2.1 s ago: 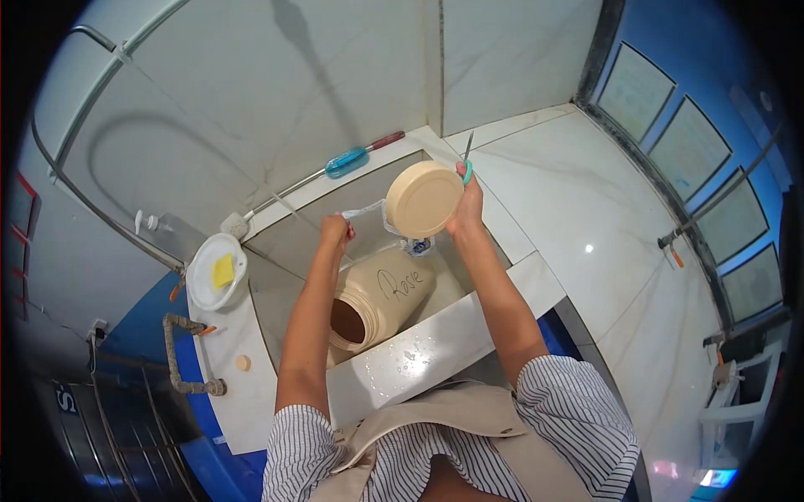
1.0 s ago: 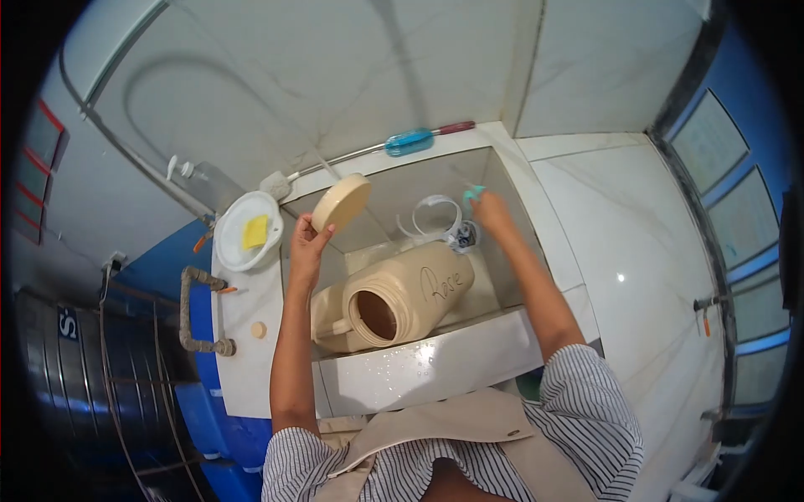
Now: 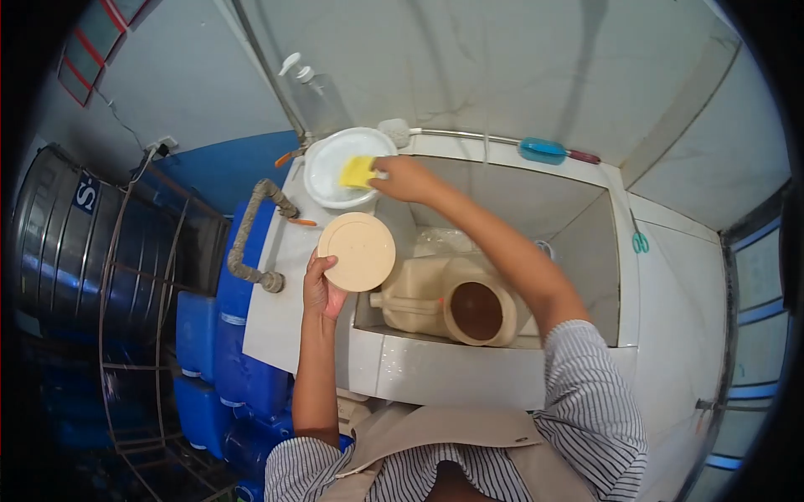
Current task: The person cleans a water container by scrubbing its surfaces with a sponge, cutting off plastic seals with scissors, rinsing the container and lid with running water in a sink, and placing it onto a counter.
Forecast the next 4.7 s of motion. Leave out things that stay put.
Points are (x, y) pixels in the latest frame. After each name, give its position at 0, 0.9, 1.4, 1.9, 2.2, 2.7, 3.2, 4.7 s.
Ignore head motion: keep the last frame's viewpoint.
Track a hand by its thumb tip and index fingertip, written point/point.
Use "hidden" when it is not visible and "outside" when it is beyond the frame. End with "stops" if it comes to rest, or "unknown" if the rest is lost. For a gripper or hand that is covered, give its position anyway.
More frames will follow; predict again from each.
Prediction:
beige water container marked Rosie: (447, 299) (447, 299) (447, 299) (447, 299) (447, 299) (447, 299) (447, 299) (456, 261)
large round beige lid: (357, 251) (396, 224) (398, 194) (433, 211) (423, 222) (424, 217) (413, 237) (323, 269)
yellow and green sponge: (358, 172) (409, 182) (434, 206) (398, 216) (466, 185) (453, 208) (446, 265) (481, 239)
left hand: (335, 257)/(340, 231) (406, 247)/(417, 214) (380, 222)/(395, 183) (387, 193)/(423, 187) (383, 190)/(420, 190) (396, 193)/(436, 192) (410, 235)/(409, 204) (440, 235)/(426, 240)
right hand: (376, 185)/(375, 171) (400, 201)/(398, 181) (425, 212)/(436, 198) (401, 225)/(415, 204) (462, 177)/(455, 190) (453, 217)/(462, 207) (450, 258)/(454, 261) (481, 263)/(482, 249)

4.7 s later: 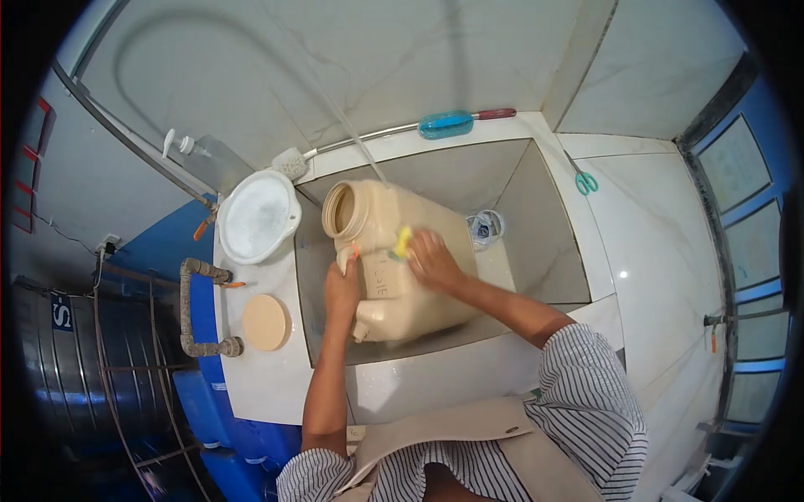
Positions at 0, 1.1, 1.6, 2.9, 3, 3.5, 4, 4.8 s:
beige water container marked Rosie: (403, 261) (389, 272) (380, 284) (427, 276) (426, 276) (454, 260) (470, 244) (442, 260)
yellow and green sponge: (402, 243) (397, 271) (255, 226) (483, 228) (458, 225) (455, 225) (504, 176) (404, 207)
left hand: (354, 257)/(346, 264) (333, 278)/(336, 291) (332, 280)/(333, 293) (360, 302)/(351, 309) (362, 302)/(353, 310) (424, 273)/(408, 268) (460, 217)/(435, 172) (391, 270)/(381, 252)
right hand: (405, 270)/(402, 256) (401, 283)/(399, 257) (271, 229)/(265, 221) (472, 236)/(466, 229) (463, 234)/(458, 223) (465, 229)/(459, 229) (502, 186)/(490, 183) (425, 194)/(411, 198)

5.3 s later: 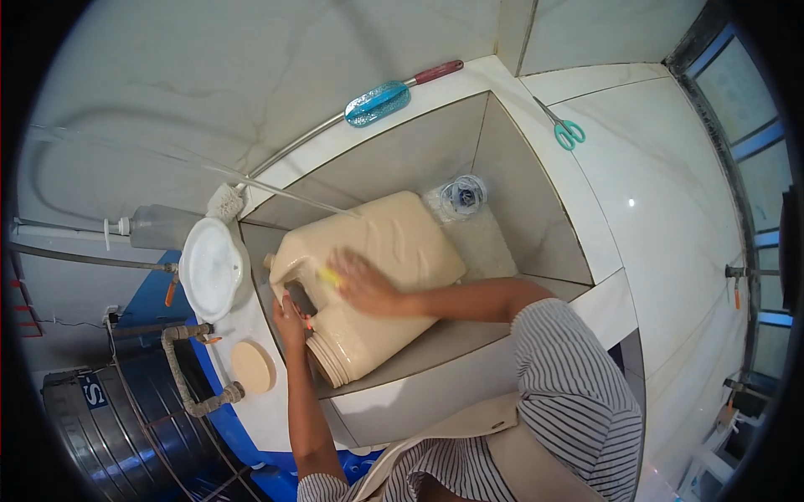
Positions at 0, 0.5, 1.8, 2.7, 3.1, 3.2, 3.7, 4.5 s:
beige water container marked Rosie: (369, 276) (363, 288) (406, 298) (432, 481) (414, 485) (407, 480) (403, 419) (405, 438)
yellow and green sponge: (330, 275) (394, 268) (393, 196) hidden hidden hidden hidden hidden
blue-printed plastic spigot seal: hidden (465, 279) hidden (525, 459) hidden hidden hidden hidden
left hand: (286, 291)/(291, 297) (286, 279)/(278, 280) (362, 312)/(351, 305) outside outside (423, 494)/(418, 498) (406, 429)/(400, 420) (420, 462)/(416, 466)
right hand: (347, 283)/(342, 256) (391, 295)/(397, 266) (416, 249)/(412, 231) (471, 408)/(463, 391) (379, 336)/(369, 319) (416, 337)/(406, 319) (505, 327)/(493, 310) (448, 372)/(438, 367)

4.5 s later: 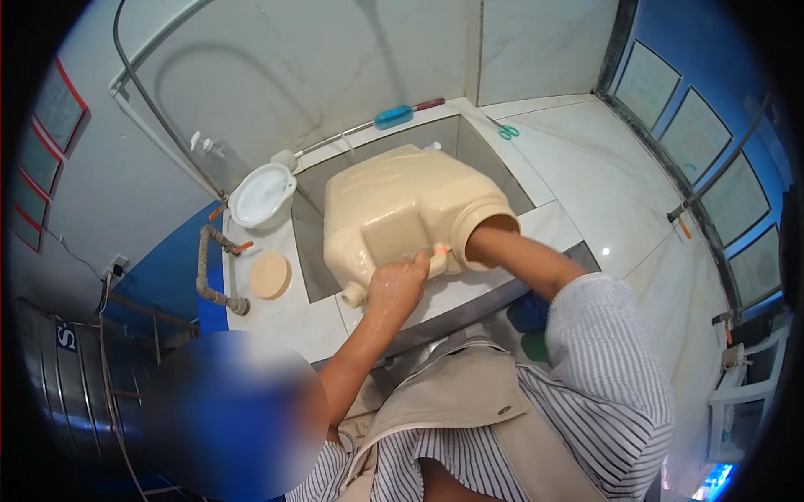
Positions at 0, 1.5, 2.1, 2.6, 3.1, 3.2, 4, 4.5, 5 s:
beige water container marked Rosie: (408, 217) (381, 190) (389, 196) (370, 193) (314, 225) (312, 228) (329, 215) (321, 229) (303, 228)
teal-handled scissors: (504, 128) (504, 128) (504, 128) (502, 123) (436, 131) (426, 131) (421, 155) (451, 147) (429, 164)
blue-printed plastic spigot seal: hidden hidden (445, 197) (418, 194) (391, 191) (391, 192) (405, 192) (397, 195) (373, 183)
left hand: (417, 273)/(414, 269) (355, 165)/(340, 169) (353, 197)/(347, 195) (312, 210)/(306, 203) (212, 239)/(197, 235) (210, 242)/(196, 238) (228, 219)/(217, 228) (220, 242)/(212, 247) (206, 251)/(188, 243)
right hand: (435, 227)/(428, 230) (331, 135)/(331, 138) (367, 127)/(372, 128) (503, 131)/(506, 132) (445, 135)/(437, 129) (439, 133)/(429, 126) (427, 153)/(427, 150) (460, 149)/(461, 143) (431, 176)/(434, 180)

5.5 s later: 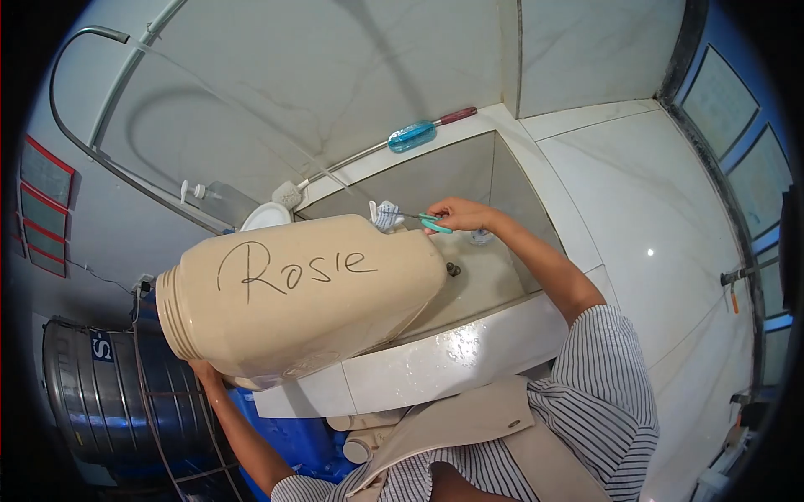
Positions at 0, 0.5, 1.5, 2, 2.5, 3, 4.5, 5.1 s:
beige water container marked Rosie: (301, 295) (302, 297) (305, 306) (260, 376) (252, 385) (236, 408) (302, 341) (307, 342)
teal-handled scissors: (427, 220) (428, 219) (476, 212) (550, 167) stops
yellow and green sponge: (262, 250) (262, 250) (262, 250) (262, 250) (262, 250) (256, 258) (350, 213) (359, 235)
blue-printed plastic spigot seal: (387, 215) (391, 210) (457, 223) (450, 228) (450, 228) (450, 228) (450, 228) hidden
left hand: (201, 335)/(188, 323) (206, 340)/(193, 330) (213, 349)/(201, 341) (214, 421)/(202, 417) (216, 441)/(205, 438) (204, 460)/(194, 460) (207, 377)/(201, 374) (208, 375)/(201, 368)
right hand: (427, 233)/(434, 232) (427, 227)/(435, 235) (468, 218)/(492, 218) (450, 173)/(451, 172) (334, 204)/(342, 199) (262, 259)/(258, 245) (355, 224)/(359, 214) (372, 253)/(367, 242)

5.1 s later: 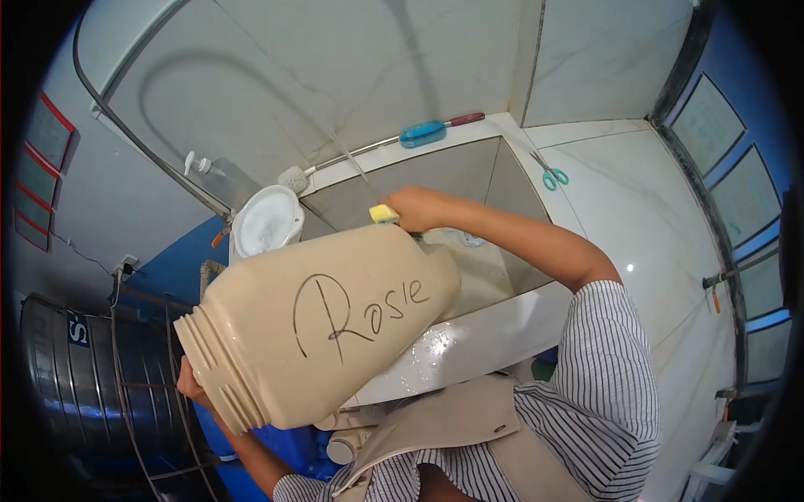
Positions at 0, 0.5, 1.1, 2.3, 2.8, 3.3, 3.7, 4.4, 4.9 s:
beige water container marked Rosie: (320, 321) (310, 316) (302, 315) (302, 334) (302, 330) (315, 341) (321, 344) (289, 318) (369, 251)
yellow and green sponge: (383, 215) (400, 216) (411, 211) (394, 208) (446, 223) (413, 220) (385, 227) (262, 217) (262, 217)
left hand: (208, 354)/(200, 346) (202, 362)/(193, 354) (203, 361)/(192, 353) (211, 378)/(195, 371) (210, 380)/(193, 374) (213, 383)/(194, 378) (211, 387)/(191, 383) (214, 387)/(192, 386) (305, 278)/(298, 276)
right hand: (397, 232)/(390, 222) (409, 235)/(390, 219) (412, 228)/(400, 217) (396, 226)/(391, 230) (444, 239)/(435, 225) (415, 235)/(411, 215) (395, 233)/(376, 214) (322, 161)/(324, 166) (341, 152)/(338, 157)

